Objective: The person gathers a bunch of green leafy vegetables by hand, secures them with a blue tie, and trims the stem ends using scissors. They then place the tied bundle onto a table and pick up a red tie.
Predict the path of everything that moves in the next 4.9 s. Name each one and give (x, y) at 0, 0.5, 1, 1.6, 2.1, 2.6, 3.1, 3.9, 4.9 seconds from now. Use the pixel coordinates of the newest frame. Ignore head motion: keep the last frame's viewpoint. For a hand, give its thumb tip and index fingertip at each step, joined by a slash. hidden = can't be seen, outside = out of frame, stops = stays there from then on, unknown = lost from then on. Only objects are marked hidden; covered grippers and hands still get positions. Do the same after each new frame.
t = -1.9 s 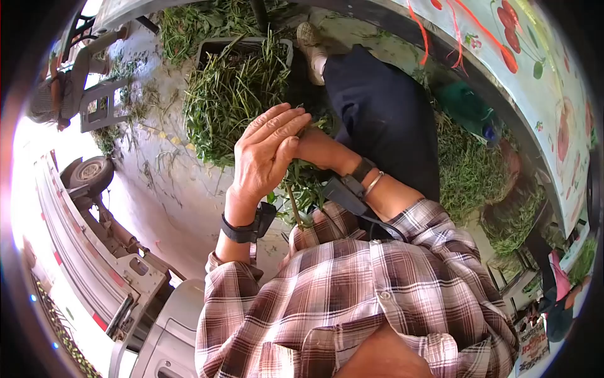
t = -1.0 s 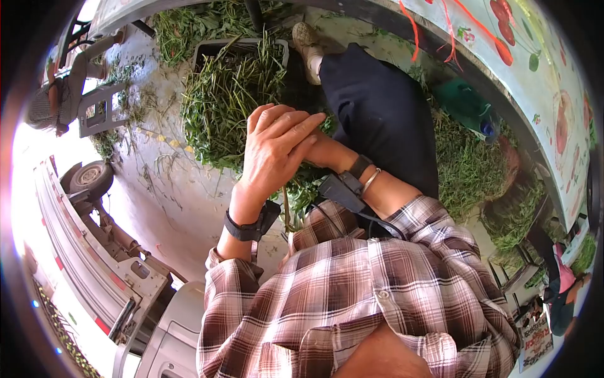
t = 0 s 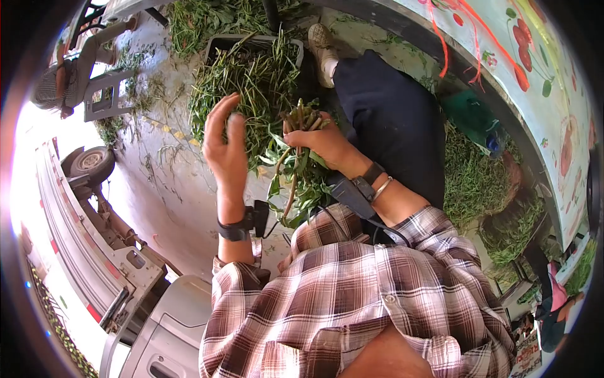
left hand: (240, 115)/(233, 98) (247, 120)/(245, 114) (240, 126)/(241, 128) (232, 142)/(236, 136) (285, 152)/(285, 143) (256, 108)/(245, 109) (268, 129)/(265, 122) (210, 126)/(210, 123) (291, 149)/(290, 140)

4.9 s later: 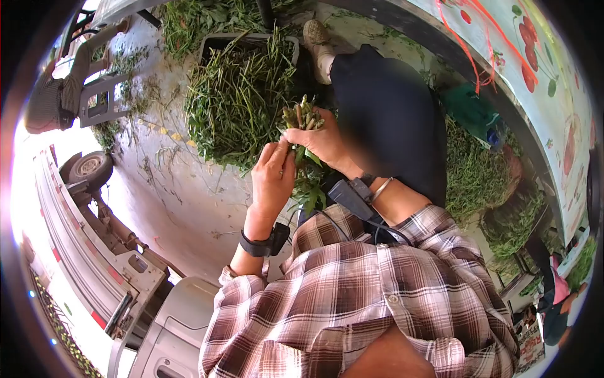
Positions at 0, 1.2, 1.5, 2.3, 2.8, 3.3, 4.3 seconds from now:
few leafy green stalks: hidden hidden (235, 142) (230, 134) (250, 135) (274, 144) hidden
left hand: (289, 150)/(288, 140) (235, 111)/(238, 110) (213, 124)/(220, 123) (190, 105)/(201, 105) (223, 113)/(234, 113) (272, 122)/(277, 106) (262, 127)/(273, 111)
right hand: (283, 134)/(285, 128) (282, 132)/(289, 131) (283, 133)/(288, 128) (282, 132)/(282, 121) (281, 137)/(275, 125) stops

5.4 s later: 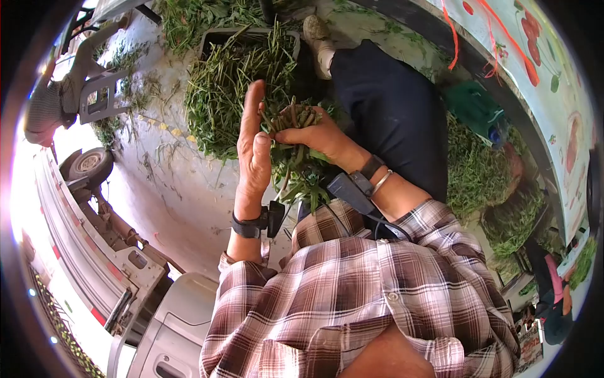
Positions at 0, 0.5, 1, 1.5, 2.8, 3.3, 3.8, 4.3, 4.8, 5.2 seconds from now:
bunch of leafy green vegetables: (297, 159) (299, 159) (298, 161) (298, 163) (372, 145) (374, 159) (339, 172) (336, 147) (330, 150) (327, 143)
left hand: (266, 129)/(253, 87) (280, 128)/(287, 96) (273, 119)/(288, 96) (283, 120)/(290, 99) (380, 154)/(377, 130) (367, 180)/(374, 156) (343, 193)/(346, 172) (340, 142)/(315, 99) (313, 136)/(306, 106) (310, 135)/(304, 108)
right hand: (278, 135)/(274, 124) (278, 141)/(273, 127) (276, 146)/(273, 132) (277, 146)/(278, 132) (381, 127)/(378, 101) (380, 154)/(364, 115) (337, 147)/(326, 121) (334, 124)/(331, 101) (346, 125)/(324, 96) (343, 114)/(328, 95)

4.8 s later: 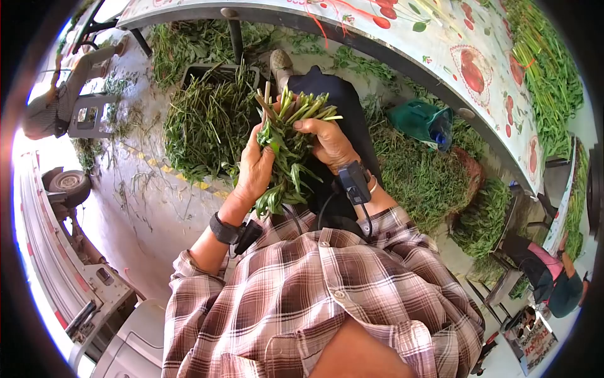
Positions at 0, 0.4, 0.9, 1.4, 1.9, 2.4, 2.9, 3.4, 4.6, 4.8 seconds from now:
bunch of leafy green vegetables: (287, 151) (284, 147) (285, 143) (287, 145) (283, 153) (290, 154) (288, 152) (305, 150) (300, 156) (299, 156)
left hand: (273, 141)/(268, 117) (271, 142)/(267, 120) (271, 149)/(265, 120) (272, 151)/(264, 117) (258, 125)/(254, 99) (303, 114)/(310, 93) (306, 150)/(294, 112) (336, 149)/(325, 125) (341, 157)/(329, 133) (341, 157)/(330, 133)
right hand: (298, 123)/(281, 103) (296, 117)/(285, 103) (288, 118)/(282, 105) (282, 123)/(275, 104) (281, 125)/(279, 109) (283, 125)/(282, 105) (282, 132)/(286, 101) (372, 113)/(357, 86) (353, 138)/(356, 125) (349, 136)/(355, 128)

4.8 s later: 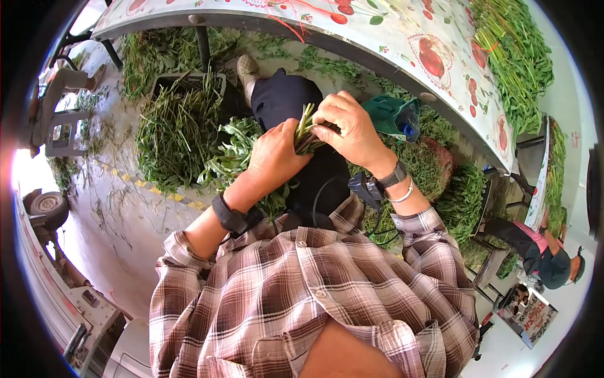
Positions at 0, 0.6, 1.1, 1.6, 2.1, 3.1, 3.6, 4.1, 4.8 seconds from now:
bunch of leafy green vegetables: (266, 156) (267, 156) (270, 154) (269, 154) (268, 155) (268, 153) (271, 150) (271, 152) (253, 157)
right hand: (314, 132)/(320, 123) (319, 114)/(323, 117) (325, 122)/(328, 117) (329, 119)/(325, 116) (321, 127)/(315, 119) (332, 119)/(335, 113) (354, 120)/(355, 111) (334, 100)/(317, 93) (324, 133)/(307, 110)

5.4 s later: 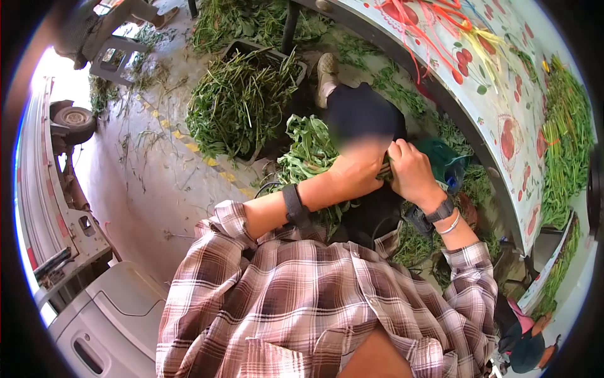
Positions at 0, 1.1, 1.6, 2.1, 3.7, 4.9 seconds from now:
bunch of leafy green vegetables: (317, 163) (332, 168) (328, 169) (329, 168) (329, 168) hidden
left hand: (377, 182)/(375, 156) (226, 84)/(219, 80) (181, 93)/(175, 92) (207, 94)/(209, 92) (216, 95)/(221, 95) (225, 92)/(213, 89)

